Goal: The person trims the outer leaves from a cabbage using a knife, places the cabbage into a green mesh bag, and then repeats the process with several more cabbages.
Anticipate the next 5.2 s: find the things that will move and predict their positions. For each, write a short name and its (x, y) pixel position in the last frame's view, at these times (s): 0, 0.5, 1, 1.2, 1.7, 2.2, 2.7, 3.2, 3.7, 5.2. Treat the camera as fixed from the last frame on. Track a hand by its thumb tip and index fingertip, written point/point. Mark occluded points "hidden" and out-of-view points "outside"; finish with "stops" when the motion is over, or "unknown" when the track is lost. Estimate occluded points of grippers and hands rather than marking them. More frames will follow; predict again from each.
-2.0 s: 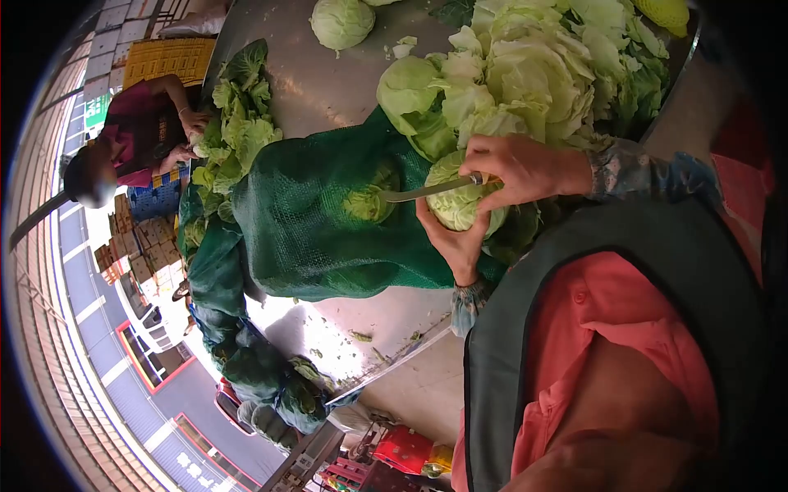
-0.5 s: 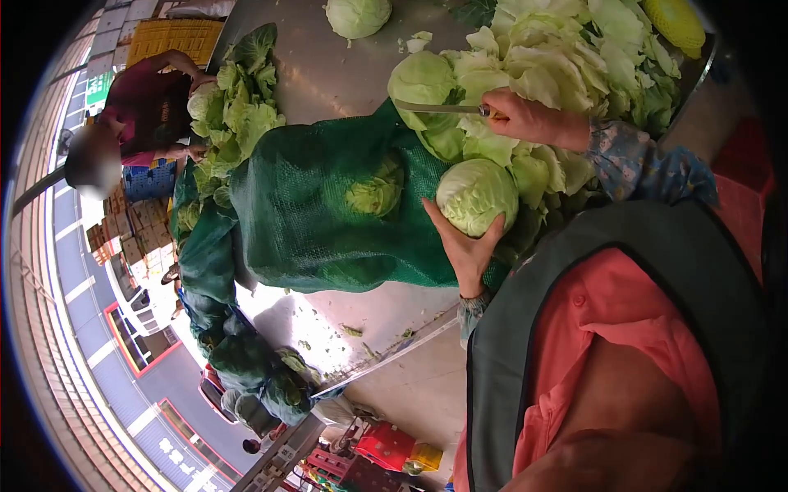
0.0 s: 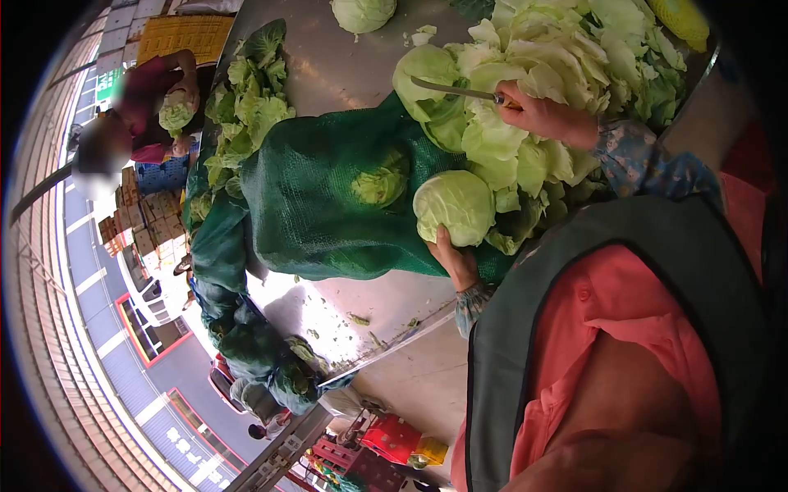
curved knife with yellow handle: (468, 92) (433, 144) (461, 152) (457, 145) (481, 164) (474, 123) (472, 132) (478, 93) (465, 162) outside
pale green cabbage: (453, 209) (412, 217) (461, 207) (462, 196) (471, 176) (465, 195) (454, 212) (459, 269) (481, 263) (414, 7)
left hand: (436, 230)/(428, 212) (390, 277)/(387, 213) (406, 226)/(415, 199) (453, 220)/(412, 194) (495, 176)/(431, 180) (489, 201)/(431, 212) (465, 229)/(419, 222) (420, 276)/(422, 245) (438, 269)/(432, 238) outside
right hand: (503, 112)/(496, 97) (469, 174)/(474, 187) (491, 207)/(448, 159) (482, 180)/(459, 143) (504, 175)/(520, 167) (503, 138)/(501, 130) (494, 160)/(500, 140) (510, 116)/(499, 86) (498, 206)/(484, 183) (621, 39)/(598, 30)

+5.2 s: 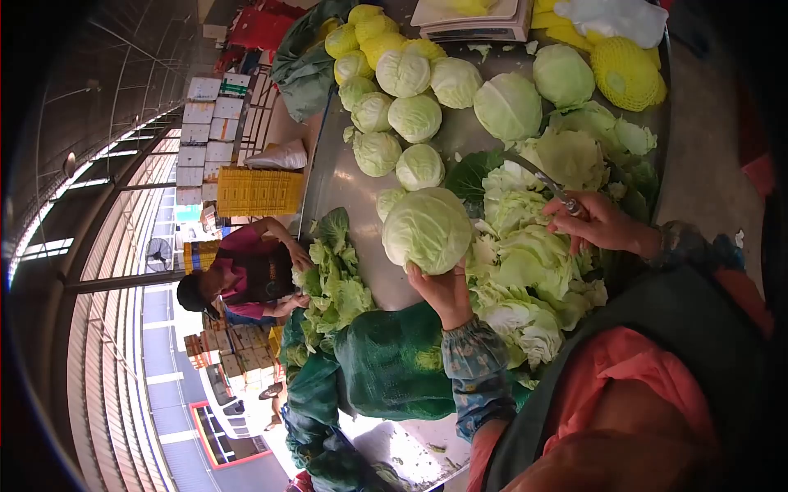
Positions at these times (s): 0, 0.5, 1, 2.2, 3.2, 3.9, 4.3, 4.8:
curved knife with yellow handle: (545, 181) (575, 159) (561, 175) (460, 324) (454, 352) (487, 370) (481, 363) (495, 353)
pale green cabbage: (427, 231) (460, 143) (461, 161) stops
leafy green cabbage: (431, 357) (431, 357) (431, 357) (442, 358) (486, 363) (475, 365) stops
left hand: (407, 260)/(417, 230) (450, 135)/(448, 136) (446, 319)/(453, 317) (416, 371)/(412, 364) (476, 375)/(466, 369) (489, 365)/(447, 361) (493, 366)/(449, 357) (486, 367)/(448, 352)
right hand: (558, 223)/(545, 216) (589, 190)/(581, 192) (575, 217)/(563, 214) (462, 346)/(457, 331) (473, 360)/(461, 341) (504, 375)/(512, 366) (497, 368)/(506, 360) (507, 359)/(519, 350)

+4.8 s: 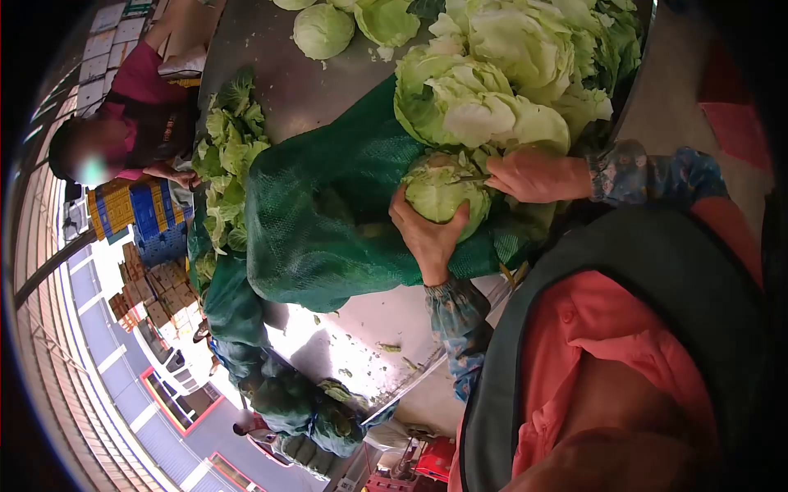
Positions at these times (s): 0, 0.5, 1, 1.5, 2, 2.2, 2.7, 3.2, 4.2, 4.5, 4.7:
curved knife with yellow handle: (474, 178) (444, 134) (477, 183) (481, 166) (468, 150) (465, 145) (472, 152) (453, 161) (399, 146) (412, 144) (402, 145)
leafy green cabbage: (446, 194) (432, 217) (448, 215) (448, 202) (443, 194) (440, 190) (432, 181) (416, 189) (421, 197) (430, 202) (429, 204)
left hand: (461, 204)/(403, 184) (452, 235)/(391, 217) (431, 235)/(399, 216) (459, 252)/(405, 213) (488, 243)/(488, 236) (482, 249)/(476, 242) (451, 183)/(387, 191) (433, 205)/(374, 187) (455, 210)/(388, 173) (465, 213)/(397, 174) (469, 218)/(404, 184)
right hand: (493, 185)/(508, 173) (464, 139)/(486, 157) (467, 214)/(480, 186) (470, 203)/(483, 157) (458, 176)/(471, 146) (457, 175)/(473, 149) (480, 183)/(475, 149) (455, 191)/(447, 153) (419, 162)/(415, 146) (427, 150)/(420, 140) (423, 148)/(413, 140)

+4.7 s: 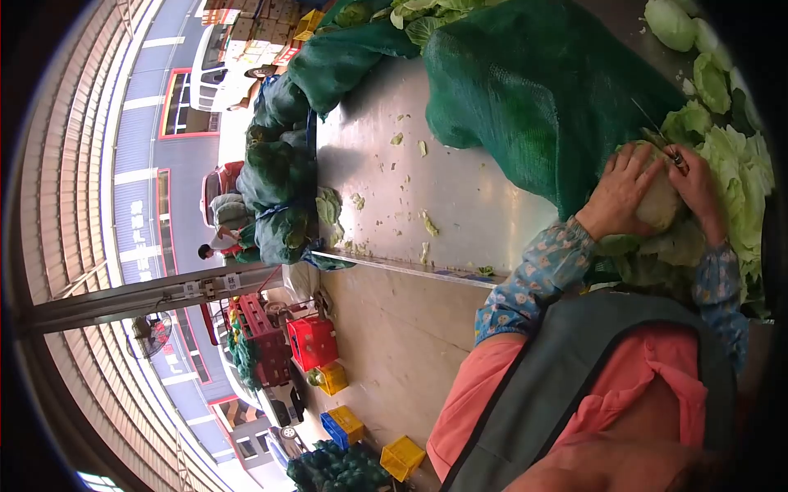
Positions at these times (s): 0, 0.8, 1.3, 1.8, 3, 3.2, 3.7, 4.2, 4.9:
curved knife with yellow handle: (662, 140) (669, 149) (670, 177) (669, 181) (685, 154) (649, 160) (644, 145) (657, 139) (652, 162)
leafy green cabbage: (649, 191) (624, 189) (635, 190) (638, 177) (623, 184) (636, 185) (635, 193) (633, 219) (644, 210)
left hand: (648, 232)/(658, 160) (625, 225)/(599, 164) (639, 230)/(619, 158) (638, 212)/(615, 139) (631, 208)/(593, 154) (644, 198)/(609, 153) (640, 208)/(619, 148) (627, 251)/(615, 196) (648, 230)/(636, 178)
right hand: (672, 162)/(670, 148) (664, 182)/(682, 158) (660, 208)/(667, 187) (674, 215)/(685, 209) (678, 175)/(685, 183) (646, 190)/(662, 174) (658, 173)/(665, 166) (663, 169)/(672, 160) (653, 205)/(658, 199)

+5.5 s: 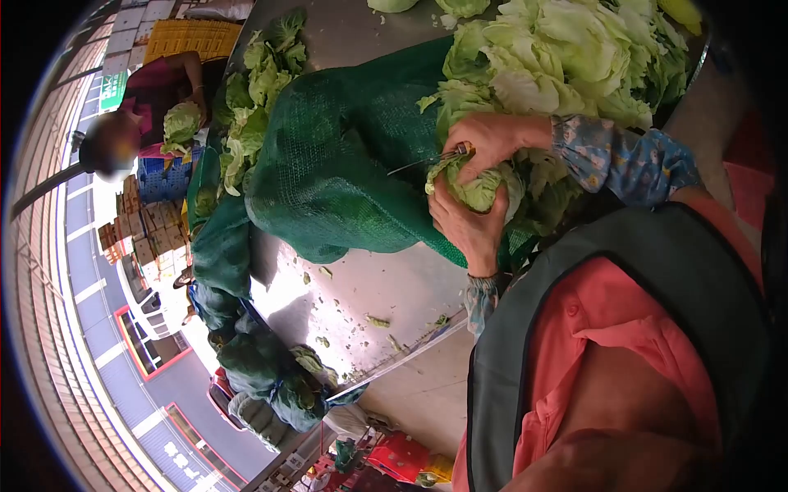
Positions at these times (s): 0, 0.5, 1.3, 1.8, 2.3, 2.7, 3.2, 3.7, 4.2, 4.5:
curved knife with yellow handle: (437, 157) (469, 131) (443, 94) (454, 83) (477, 150) (488, 65) (451, 198) (495, 68) (472, 209) (444, 146)
leafy green cabbage: (478, 184) (485, 194) (471, 197) (471, 193) (458, 208) (436, 235) (441, 218) (463, 225) (487, 233) hidden
left hand: (500, 188)/(439, 172) (514, 206)/(439, 216) (468, 214)/(427, 201) (461, 211)/(430, 206) (438, 236)/(436, 208) (422, 266)/(433, 220) unknown
right hand: (462, 181)/(450, 158) (478, 143)/(470, 134) (461, 116)/(466, 114) (487, 110)/(475, 78) (475, 171)/(481, 155) (499, 100)/(509, 92) (480, 222)/(480, 189) (510, 86)/(514, 71) (502, 222)/(477, 188) (492, 145)/(469, 124)

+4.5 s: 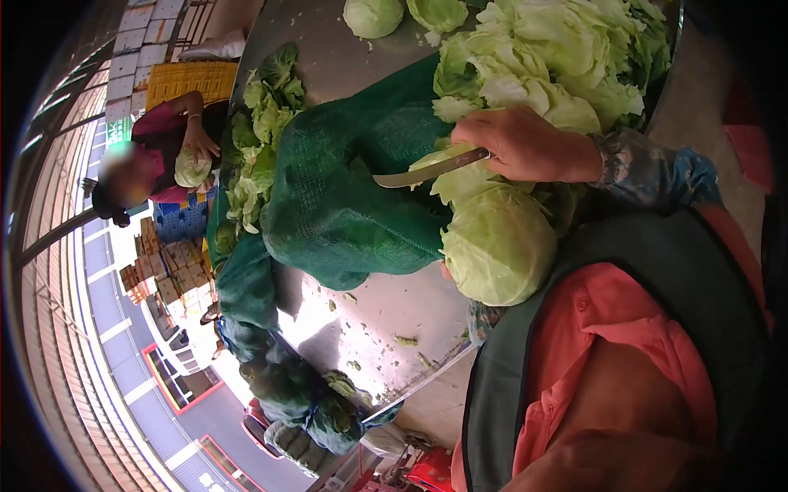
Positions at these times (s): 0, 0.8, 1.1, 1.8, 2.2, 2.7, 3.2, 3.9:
curved knife with yellow handle: (441, 167) (456, 116) (490, 70) (512, 96) (481, 128) (470, 174) (495, 59) (506, 83)
leafy green cabbage: hidden hidden hidden (462, 187) (475, 181) (492, 178) (502, 186) (476, 198)
right hand: (486, 159)/(460, 143) (467, 173)/(476, 178) (485, 123)/(500, 127) (500, 130)/(471, 130) (490, 151)/(480, 141) (494, 180)/(485, 155) (518, 88)/(511, 77) (521, 93)/(521, 84)

